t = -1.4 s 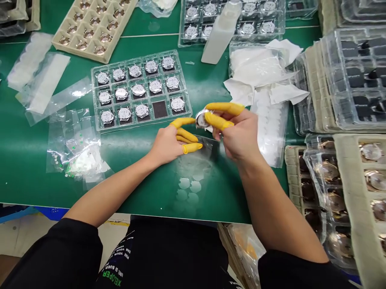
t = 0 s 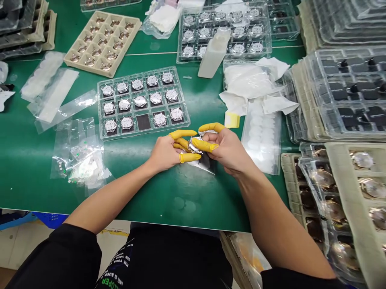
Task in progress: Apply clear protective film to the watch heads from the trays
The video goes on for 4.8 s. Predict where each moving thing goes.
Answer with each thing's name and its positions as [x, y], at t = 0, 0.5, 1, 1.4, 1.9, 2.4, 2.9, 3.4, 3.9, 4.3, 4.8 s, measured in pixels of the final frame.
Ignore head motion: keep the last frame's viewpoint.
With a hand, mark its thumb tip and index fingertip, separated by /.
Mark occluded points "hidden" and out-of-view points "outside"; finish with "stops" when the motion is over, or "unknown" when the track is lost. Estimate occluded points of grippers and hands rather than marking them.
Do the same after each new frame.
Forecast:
silver watch head: [195, 144] [191, 143] [186, 145] [189, 143] [186, 143] [191, 145] stops
small white wiping cloth: [207, 131] [207, 128] [191, 142] [197, 141] [208, 139] [220, 137] [220, 130] stops
clear sheet of round protective films: [192, 181] [194, 178] [192, 182] [192, 180] [194, 179] [199, 180] stops
right hand: [189, 147]/[199, 132] [196, 134]/[199, 127] [194, 144]/[191, 143] [193, 145]/[192, 143] [192, 136]/[190, 136] [206, 142]/[201, 134] [208, 143]/[209, 146] [193, 146]/[194, 146] [192, 145]/[193, 145] [191, 145]/[193, 144] [192, 142]/[195, 142]

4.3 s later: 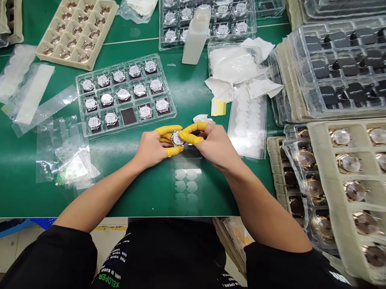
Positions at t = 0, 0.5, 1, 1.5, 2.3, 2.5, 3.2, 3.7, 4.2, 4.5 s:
small yellow pad: [218, 107] [218, 107] [218, 107] [218, 107] [219, 108] [189, 124] [187, 135] [190, 131] [197, 124] [201, 120]
clear sheet of round protective films: [188, 173] [188, 173] [187, 172] [180, 173] stops
right hand: [176, 137]/[180, 136] [177, 135]/[181, 134] [183, 126]/[189, 116] [192, 119]/[193, 119] [214, 115]/[216, 111] [181, 128]/[191, 131] [185, 140]/[186, 139] [192, 129]/[186, 133] [178, 130]/[178, 142] [202, 113]/[205, 98]

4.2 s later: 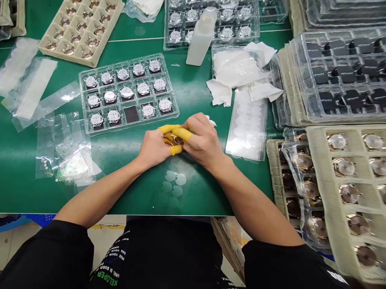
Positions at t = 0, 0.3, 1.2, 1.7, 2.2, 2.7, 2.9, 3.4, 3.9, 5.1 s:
silver watch head: [177, 139] [180, 134] hidden hidden [131, 112] stops
silver watch head: [114, 116] [114, 116] [114, 116] [106, 99] [179, 139] [180, 137] [180, 136] [179, 135] [177, 133] [180, 135]
small white wiping cloth: [210, 121] [210, 121] [210, 121] [210, 121] [210, 121] [210, 121] [210, 121] [210, 121] [183, 142] [205, 109]
small yellow pad: [200, 124] [204, 121] [208, 117] [208, 117] [208, 117] [208, 117] [206, 121] [223, 105] stops
clear sheet of round protective films: [179, 173] [181, 172] [175, 178] [174, 181] [177, 175] [180, 170] stops
left hand: [182, 149]/[183, 130] [185, 148]/[182, 128] [181, 148]/[182, 144] [179, 146]/[180, 143] [189, 153]/[185, 130] [186, 149]/[182, 130] [187, 148]/[181, 127] stops
right hand: [181, 130]/[180, 142] [205, 114]/[208, 99] [125, 112]/[122, 110] [108, 112]/[110, 102] [172, 141]/[178, 127] [202, 116]/[210, 112] [207, 117]/[211, 116] [220, 103]/[226, 96] [182, 131]/[178, 131] [190, 136]/[186, 128]

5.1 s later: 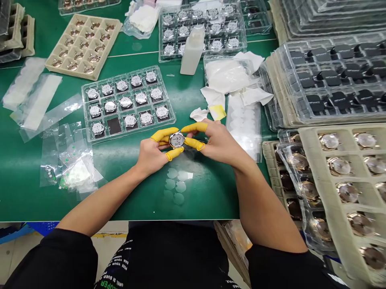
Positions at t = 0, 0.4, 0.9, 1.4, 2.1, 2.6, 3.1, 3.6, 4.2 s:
left hand: [183, 152]/[177, 132] [184, 156]/[180, 136] [184, 156]/[181, 137] [186, 159]/[183, 139] [180, 150]/[176, 131] [181, 152]/[178, 131] stops
right hand: [186, 141]/[182, 134] [188, 138]/[187, 139] [188, 134]/[188, 133] [188, 137]/[188, 140] [183, 132]/[187, 135] [178, 137]/[179, 139] [178, 137]/[180, 140] [207, 111]/[208, 123] [172, 138]/[177, 143]

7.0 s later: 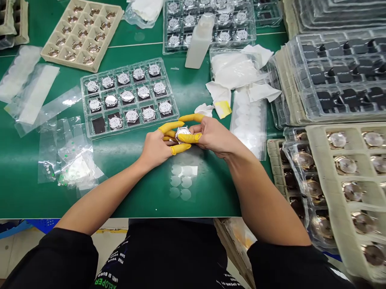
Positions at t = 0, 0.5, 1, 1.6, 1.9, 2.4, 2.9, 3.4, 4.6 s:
small white wiping cloth: [204, 110] [200, 112] [186, 132] [181, 134] [203, 120] stops
clear sheet of round protective films: [184, 171] [185, 167] [184, 169] [184, 170] [187, 166] [187, 165] [196, 165] [192, 169] [188, 173]
right hand: [176, 141]/[180, 124] [199, 111]/[198, 107] [184, 135]/[183, 135] [182, 135]/[181, 135] [198, 129]/[197, 118] [195, 138]/[196, 131] [198, 134]/[196, 127] [199, 138]/[199, 139] [185, 137]/[187, 137]

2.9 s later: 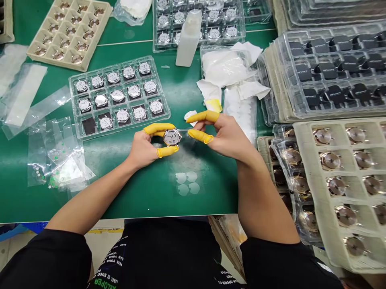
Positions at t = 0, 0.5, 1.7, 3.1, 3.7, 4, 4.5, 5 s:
small yellow pad: [213, 105] [213, 105] [213, 105] [213, 105] [213, 105] [213, 105] [218, 110] [182, 136]
clear sheet of round protective films: [186, 164] [182, 168] [179, 172] [179, 172] [180, 172] [180, 171] [179, 171] [176, 172]
right hand: [187, 134]/[186, 126] [190, 137]/[189, 138] [174, 137]/[177, 137] [174, 138]/[177, 137] [179, 128]/[182, 126] [217, 109]/[217, 105] [209, 115]/[213, 114] [175, 138]/[182, 138]

